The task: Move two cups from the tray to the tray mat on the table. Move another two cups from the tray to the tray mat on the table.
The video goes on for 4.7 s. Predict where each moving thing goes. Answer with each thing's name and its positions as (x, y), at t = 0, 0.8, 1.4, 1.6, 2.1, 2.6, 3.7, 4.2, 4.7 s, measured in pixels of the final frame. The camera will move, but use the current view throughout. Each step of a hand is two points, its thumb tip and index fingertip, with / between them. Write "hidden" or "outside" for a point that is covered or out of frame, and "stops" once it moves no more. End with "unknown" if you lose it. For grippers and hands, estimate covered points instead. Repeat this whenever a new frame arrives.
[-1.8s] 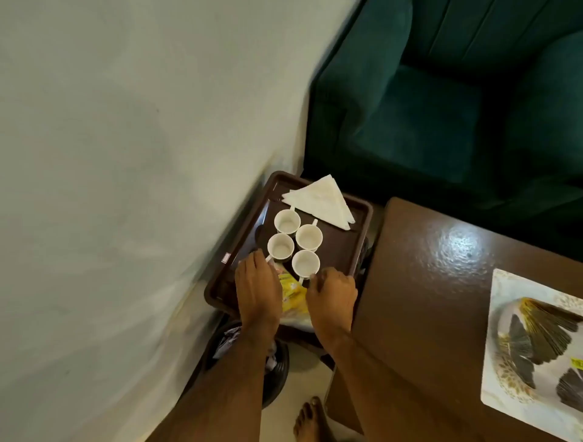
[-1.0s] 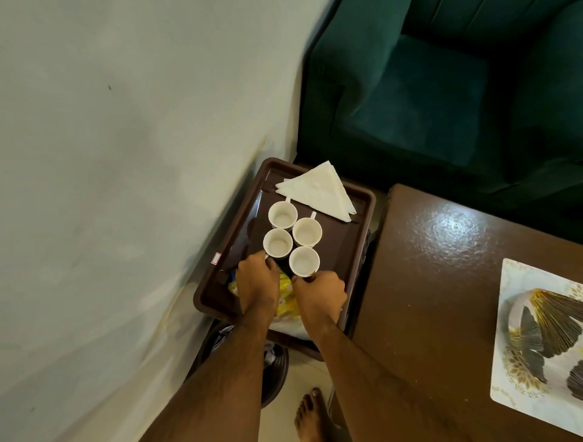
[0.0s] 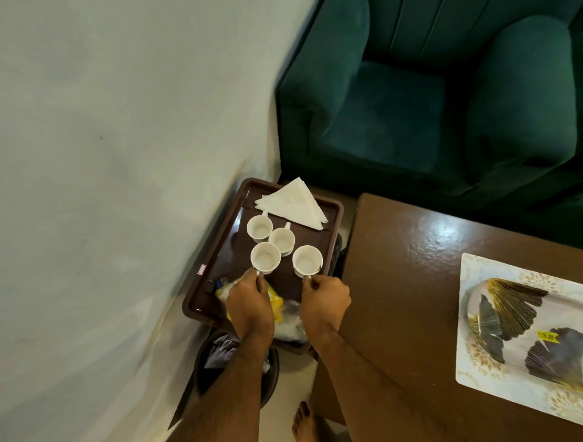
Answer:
white cup: (265, 258) (448, 295) (543, 340) (544, 347) stops
white cup: (307, 261) (492, 307) outside outside outside outside stops
left hand: (256, 274)/(261, 280) (446, 315)/(443, 322) (552, 364)/(543, 366) (555, 372)/(542, 365) (560, 372)/(555, 375) (563, 372)/(555, 374) (450, 332)/(434, 297) (308, 259)/(298, 232) (254, 234)/(266, 207)
right hand: (308, 275)/(304, 285) (499, 323)/(492, 327) outside outside outside outside (491, 335)/(514, 309) (341, 266)/(357, 238) (303, 245)/(292, 216)

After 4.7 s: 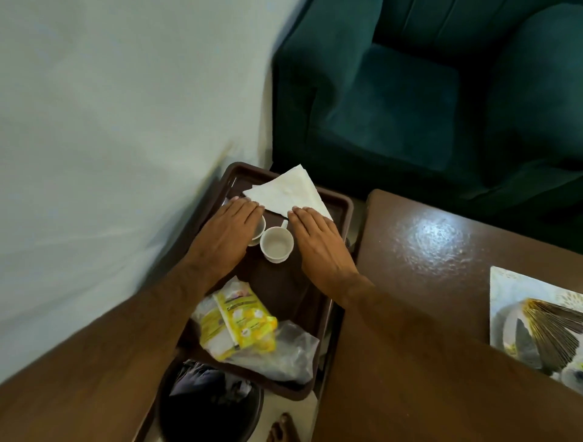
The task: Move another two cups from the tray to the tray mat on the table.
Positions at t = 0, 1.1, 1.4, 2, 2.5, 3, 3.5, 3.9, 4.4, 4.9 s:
white cup: (256, 228) (259, 241) (263, 240) (329, 238) (485, 283) outside outside outside outside outside
white cup: (277, 243) (294, 238) (297, 237) (365, 236) (526, 285) outside outside outside outside outside
left hand: (242, 234)/(260, 199) (235, 250)/(238, 258) (252, 250)/(248, 261) (318, 255)/(314, 268) (481, 303)/(470, 311) outside/(580, 345) outside outside outside outside
right hand: (305, 251)/(292, 212) (308, 255)/(307, 261) (307, 252)/(304, 263) (377, 258)/(373, 272) (542, 308)/(533, 312) outside outside outside outside outside

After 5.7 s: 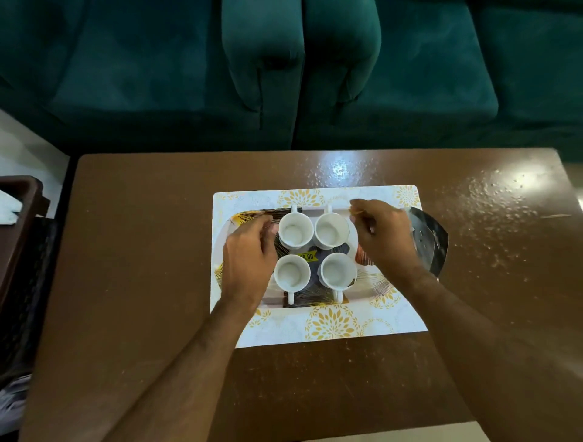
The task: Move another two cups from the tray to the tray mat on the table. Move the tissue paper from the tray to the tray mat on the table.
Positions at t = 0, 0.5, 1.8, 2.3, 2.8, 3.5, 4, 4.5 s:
folded white tissue paper: (8, 208) (8, 208) (8, 208) (8, 208) (8, 208) (5, 197) outside outside
left hand: (272, 223)/(272, 220) (307, 291)/(285, 258) (258, 274)/(236, 240) (66, 271)/(30, 235) outside outside outside outside
right hand: (359, 216)/(355, 204) (325, 288)/(345, 255) (290, 266)/(320, 226) (101, 261)/(130, 209) outside outside outside outside

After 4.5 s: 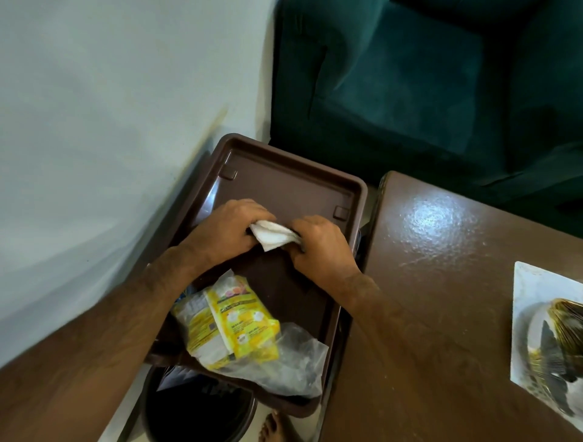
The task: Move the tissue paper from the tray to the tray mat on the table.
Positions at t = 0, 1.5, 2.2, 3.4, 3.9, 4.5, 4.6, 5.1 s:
folded white tissue paper: (274, 234) (460, 262) outside outside outside outside outside outside
left hand: (261, 233)/(274, 218) (486, 260)/(479, 244) outside outside outside outside outside outside
right hand: (290, 244)/(290, 234) (468, 300)/(480, 265) outside outside outside outside outside outside

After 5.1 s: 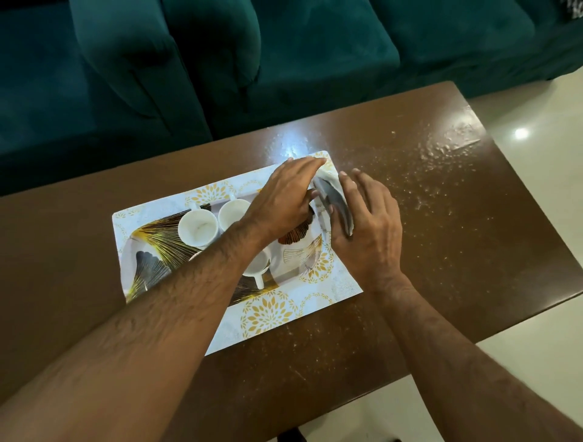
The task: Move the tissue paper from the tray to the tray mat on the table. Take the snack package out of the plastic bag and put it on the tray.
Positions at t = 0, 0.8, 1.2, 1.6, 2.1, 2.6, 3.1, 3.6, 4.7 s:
left hand: (315, 190)/(321, 158) outside outside outside outside outside outside outside outside
right hand: (338, 202)/(348, 174) outside/(4, 231) outside outside outside outside outside outside outside

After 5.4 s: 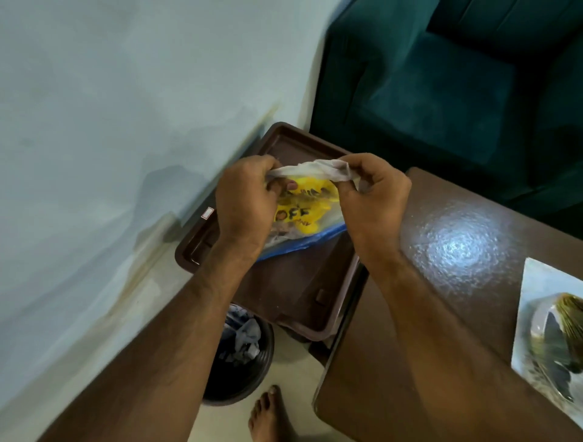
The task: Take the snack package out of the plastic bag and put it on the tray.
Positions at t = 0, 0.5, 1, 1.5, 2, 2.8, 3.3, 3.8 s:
clear plastic zip bag: (306, 205) (315, 185) (331, 148) (347, 140) (345, 163) (330, 151) (325, 208) (315, 237)
yellow snack packet: (302, 205) (306, 202) (290, 218) stops
left hand: (290, 180)/(281, 175) (301, 145)/(303, 136) (279, 181)/(232, 131) (292, 155)/(262, 116) (285, 145)/(284, 142) (280, 209)/(266, 154) (306, 233)/(283, 222) (312, 231)/(307, 229)
right hand: (340, 180)/(336, 164) (325, 176)/(338, 160) (361, 157)/(364, 149) (369, 146)/(367, 150) (378, 158)/(374, 162) (322, 231)/(356, 148) (380, 222)/(377, 199) (332, 244)/(326, 218)

